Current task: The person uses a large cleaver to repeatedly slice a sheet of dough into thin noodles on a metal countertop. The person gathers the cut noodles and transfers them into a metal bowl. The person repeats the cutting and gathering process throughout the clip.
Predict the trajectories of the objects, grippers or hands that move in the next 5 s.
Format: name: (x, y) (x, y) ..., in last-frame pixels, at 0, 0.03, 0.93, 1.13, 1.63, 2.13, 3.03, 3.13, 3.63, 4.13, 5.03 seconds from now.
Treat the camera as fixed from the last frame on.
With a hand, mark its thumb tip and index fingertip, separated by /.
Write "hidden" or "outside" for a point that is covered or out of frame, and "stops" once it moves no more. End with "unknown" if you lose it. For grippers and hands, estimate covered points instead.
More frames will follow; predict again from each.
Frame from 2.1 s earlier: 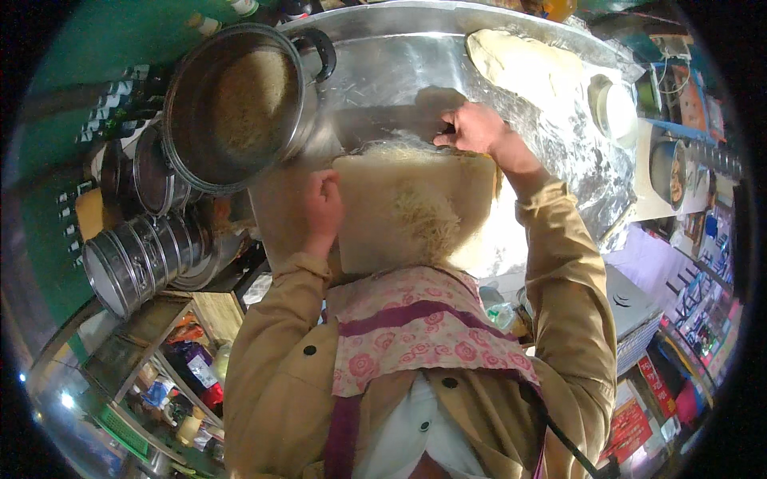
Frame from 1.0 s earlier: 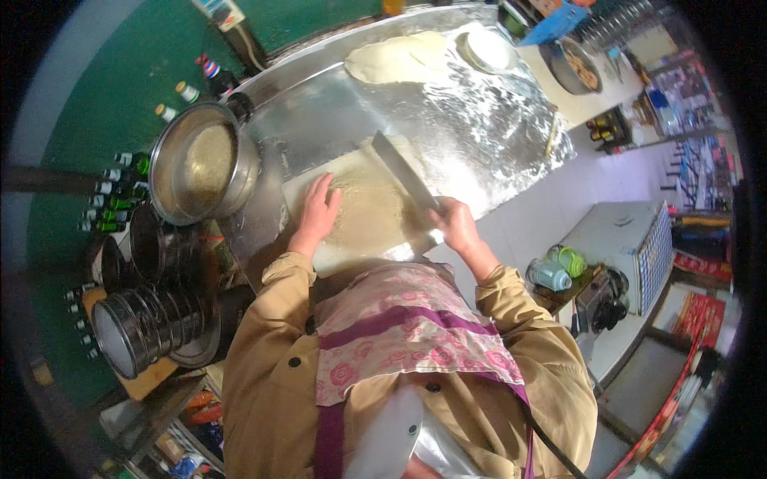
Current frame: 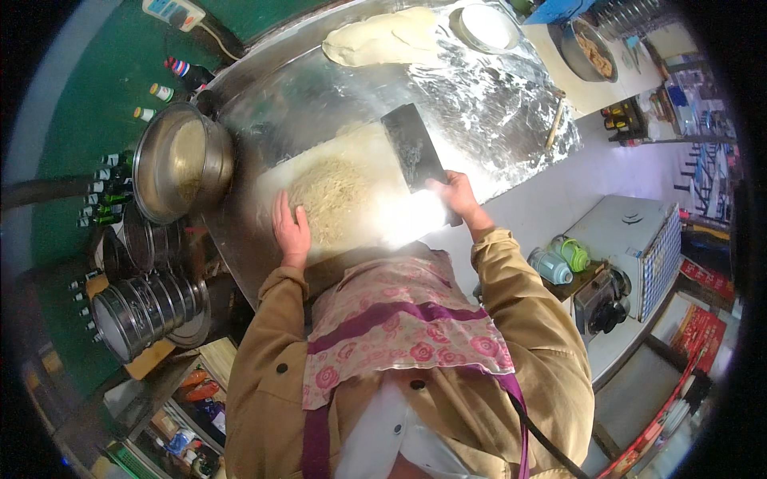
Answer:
large metal cleaver: (413, 147) (413, 147) (437, 159) (473, 179) (447, 175) (408, 159) (386, 164) (391, 170) (461, 207) (459, 194) (392, 160)
pile of thin pale noodles: (332, 198) (332, 198) (332, 198) (332, 196) (333, 199) (333, 199) (333, 199) (333, 199) (333, 199) (333, 199) (303, 200)
left hand: (299, 208)/(284, 191) (299, 208)/(284, 191) (306, 203)/(289, 187) (365, 221)/(359, 206) (393, 222)/(393, 215) (392, 218)/(391, 210) (387, 192)/(389, 181) (369, 177)/(371, 168) (319, 268)/(315, 257) (413, 242)/(405, 218) (362, 182)/(362, 175)
right hand: (432, 182)/(433, 178) (431, 183)/(432, 179) (447, 205)/(449, 204) (474, 216)/(478, 224) (452, 217)/(455, 219) (423, 197)/(425, 192) (412, 212)/(413, 206) (421, 218)/(422, 210) (468, 246)/(471, 245) (455, 233)/(460, 236) (407, 199)/(405, 199)

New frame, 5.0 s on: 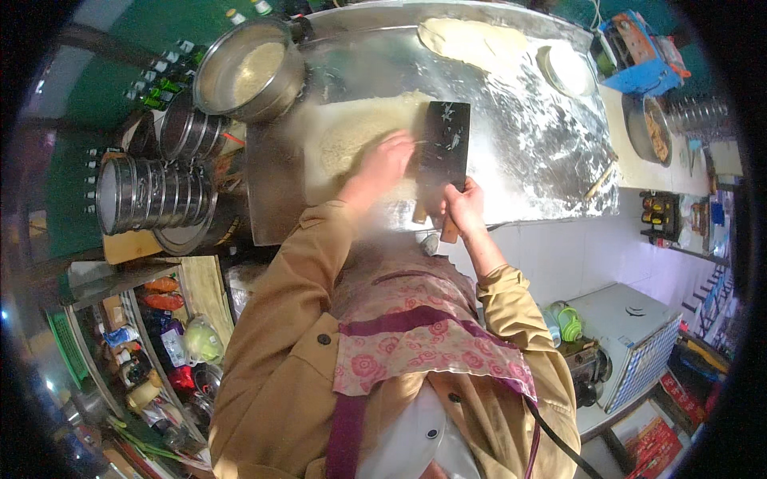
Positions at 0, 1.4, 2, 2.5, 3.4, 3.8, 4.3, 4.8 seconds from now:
large metal cleaver: (446, 144) (422, 121) (367, 139) (374, 155) (380, 145) (380, 143) (394, 137) (388, 131)
pile of thin pale noodles: (352, 141) (368, 137) stops
left hand: (411, 154)/(413, 147) (366, 142)/(361, 122) (347, 114)/(353, 112) (352, 125)/(356, 127) (362, 118)/(369, 117) (360, 110)/(366, 110) (371, 111)/(378, 114) (362, 110)/(369, 109)
right hand: (446, 185)/(444, 185) (430, 174)/(442, 171) (391, 175)/(393, 165) (395, 186)/(394, 178) (391, 177)/(398, 166) (400, 183)/(407, 166) (412, 166)/(418, 158) (407, 172)/(414, 159)

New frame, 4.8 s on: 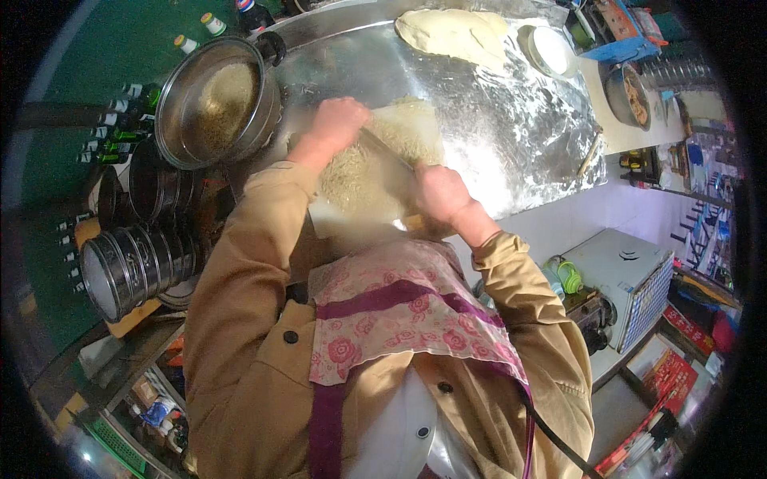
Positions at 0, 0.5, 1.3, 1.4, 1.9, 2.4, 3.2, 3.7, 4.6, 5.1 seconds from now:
large metal cleaver: (386, 148) (377, 166) (357, 168) (361, 166) (370, 166) (381, 164) (375, 148) (384, 149) stops
left hand: (352, 128)/(358, 126) (343, 145)/(348, 146) (321, 156)/(326, 155) (326, 155)/(331, 154) (334, 155)/(339, 152) (343, 180)/(345, 172) (337, 163)/(341, 156) (346, 170)/(350, 158) (346, 177)/(346, 170) (350, 171)/(351, 163)
right hand: (416, 191)/(420, 176) (406, 200)/(409, 184) (403, 198)/(399, 180) (401, 192)/(397, 175) (392, 185)/(396, 175) (427, 157)/(428, 154) (419, 137)/(424, 134) (426, 140)/(428, 136) (428, 153)/(430, 147) (424, 144)/(429, 144)

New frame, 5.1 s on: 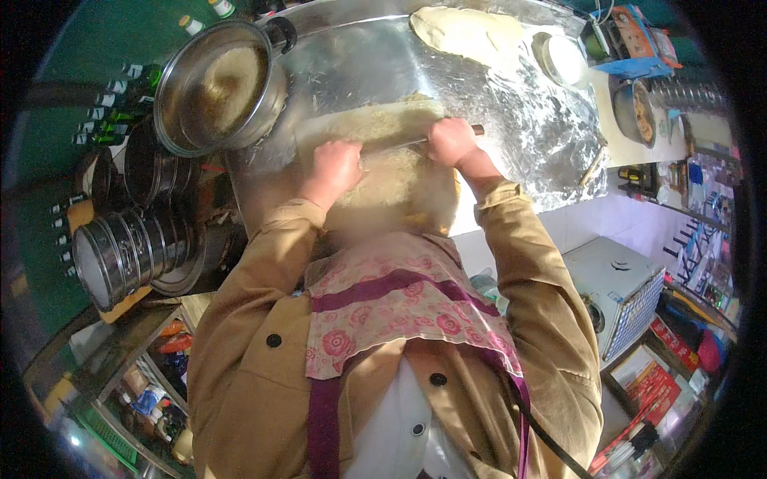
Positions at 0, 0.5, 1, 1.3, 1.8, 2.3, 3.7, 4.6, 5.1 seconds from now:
large metal cleaver: (391, 146) (399, 152) (392, 156) (388, 164) (392, 180) (386, 180) (381, 138) (382, 148) (451, 131)
left hand: (353, 163)/(354, 155) (357, 169)/(361, 162) (349, 174)/(352, 166) (346, 182)/(350, 174) (345, 197)/(349, 191) (344, 195)/(348, 190) (340, 157)/(343, 148) (342, 154)/(338, 143) (353, 165)/(326, 139)
right hand: (430, 141)/(434, 142) (445, 146)/(447, 146) (438, 152)/(438, 147) (424, 164)/(425, 155) (435, 186)/(437, 176) (425, 179)/(425, 169) (419, 136)/(422, 132) (428, 152)/(429, 143) (455, 178)/(464, 176)

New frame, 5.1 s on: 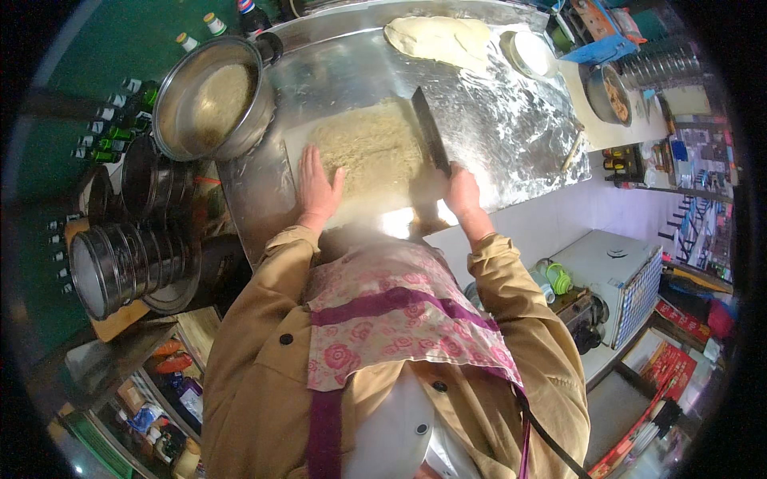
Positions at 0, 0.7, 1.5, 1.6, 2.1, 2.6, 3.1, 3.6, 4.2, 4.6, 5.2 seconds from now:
large metal cleaver: (430, 129) (385, 116) (413, 128) (411, 128) (392, 128) (390, 127) (386, 157) (374, 154) (375, 156) (377, 160) (385, 129)
pile of thin pale noodles: (370, 151) (369, 160) (373, 163) (374, 163) (356, 165) (359, 161) (369, 164) stops
left hand: (340, 170)/(313, 147) (351, 132)/(335, 113) (375, 140)/(370, 125) (376, 150)/(373, 134) (381, 153)/(373, 134) (363, 140)/(360, 117) (362, 131)/(367, 131) (340, 129)/(347, 128) (336, 141)/(344, 138) (338, 152)/(342, 151) (345, 131)/(352, 128)
right hand: (438, 174)/(447, 172) (419, 150)/(422, 142) (434, 182)/(440, 176) (429, 179)/(437, 172) (407, 179)/(413, 171) (412, 181)/(419, 168) (406, 194)/(408, 181) (406, 192)/(404, 170) (408, 187)/(403, 170) (404, 177)/(400, 160) (426, 137)/(425, 137)

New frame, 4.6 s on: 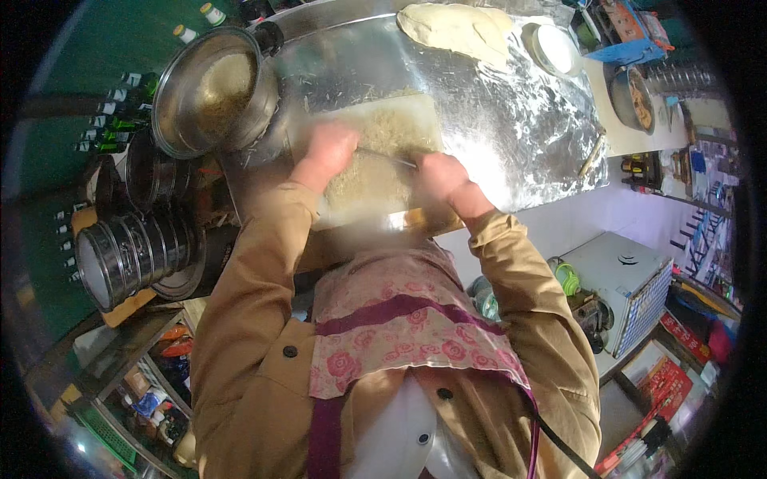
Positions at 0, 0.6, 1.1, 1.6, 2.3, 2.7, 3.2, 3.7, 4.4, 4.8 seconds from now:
large metal cleaver: (383, 156) (394, 123) (384, 133) (377, 147) (375, 159) (443, 137) (432, 143) (405, 126) (402, 199) (395, 163)
pile of thin pale noodles: (376, 156) (376, 156) (376, 156) (376, 156) (376, 156) (376, 156) (376, 156) (360, 163) (363, 150) (363, 150)
left hand: (343, 146)/(348, 144) (351, 123)/(358, 120) (343, 141)/(349, 135) (337, 156)/(343, 149) (337, 166)/(342, 157) (333, 163)/(307, 136) (343, 171)/(321, 146) (339, 170)/(320, 146) (356, 195)/(354, 190) (358, 192)/(359, 185)
right hand: (410, 176)/(408, 158) (437, 132)/(436, 131) (429, 145)/(435, 144) (423, 157)/(425, 152) (409, 166)/(411, 158) (461, 186)/(468, 184) (428, 203)/(437, 190) (419, 184)/(423, 167) (465, 182)/(449, 174) (445, 138)/(435, 133)

